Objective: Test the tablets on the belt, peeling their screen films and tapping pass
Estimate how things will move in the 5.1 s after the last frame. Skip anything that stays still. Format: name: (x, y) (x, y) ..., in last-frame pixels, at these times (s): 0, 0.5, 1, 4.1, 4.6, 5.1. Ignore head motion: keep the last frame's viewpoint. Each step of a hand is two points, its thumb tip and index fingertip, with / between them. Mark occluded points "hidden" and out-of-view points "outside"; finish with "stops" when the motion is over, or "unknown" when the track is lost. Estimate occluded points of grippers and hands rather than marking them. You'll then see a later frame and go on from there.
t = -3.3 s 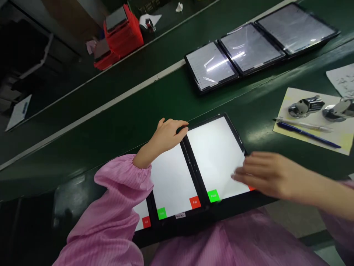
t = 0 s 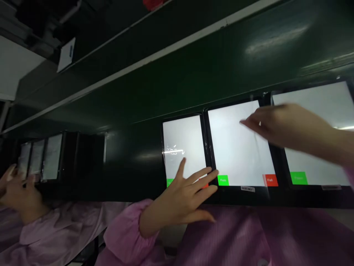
clear screen film: (184, 150) (184, 150) (184, 150) (134, 131) (176, 183) (191, 210)
left hand: (210, 215)/(209, 186) (190, 206)/(153, 183) (177, 184)/(162, 158) (101, 156)/(108, 160) (178, 209)/(181, 201) (181, 221)/(185, 219)

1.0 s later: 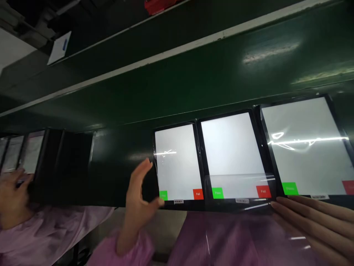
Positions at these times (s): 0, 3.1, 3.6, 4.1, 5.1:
clear screen film: (178, 163) (123, 136) (167, 190) (180, 220) (179, 164)
left hand: (167, 192)/(154, 164) (85, 161)/(93, 164) (166, 220)/(170, 210) (168, 233)/(173, 230) (152, 211)/(153, 200)

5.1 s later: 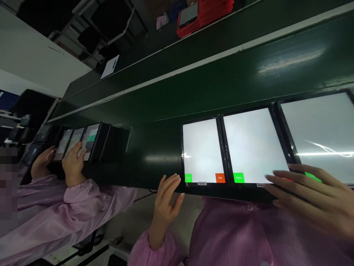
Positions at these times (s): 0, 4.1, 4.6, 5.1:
left hand: (178, 188)/(181, 177) (178, 168)/(184, 162) (180, 164)/(186, 161) (189, 173)/(177, 155)

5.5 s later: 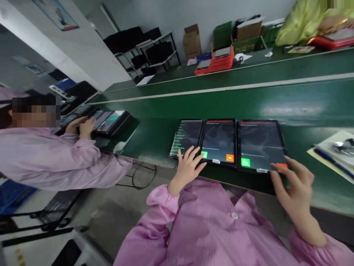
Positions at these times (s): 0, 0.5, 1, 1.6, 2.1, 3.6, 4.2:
left hand: (203, 163)/(205, 158) (184, 154)/(187, 148) (190, 124)/(191, 121) (195, 130)/(198, 130) (180, 127)/(183, 125) (201, 132)/(204, 126) (190, 133)/(197, 132)
right hand: (271, 171)/(269, 167) (247, 166)/(244, 162) (242, 124)/(244, 124) (247, 124)/(245, 127) unknown

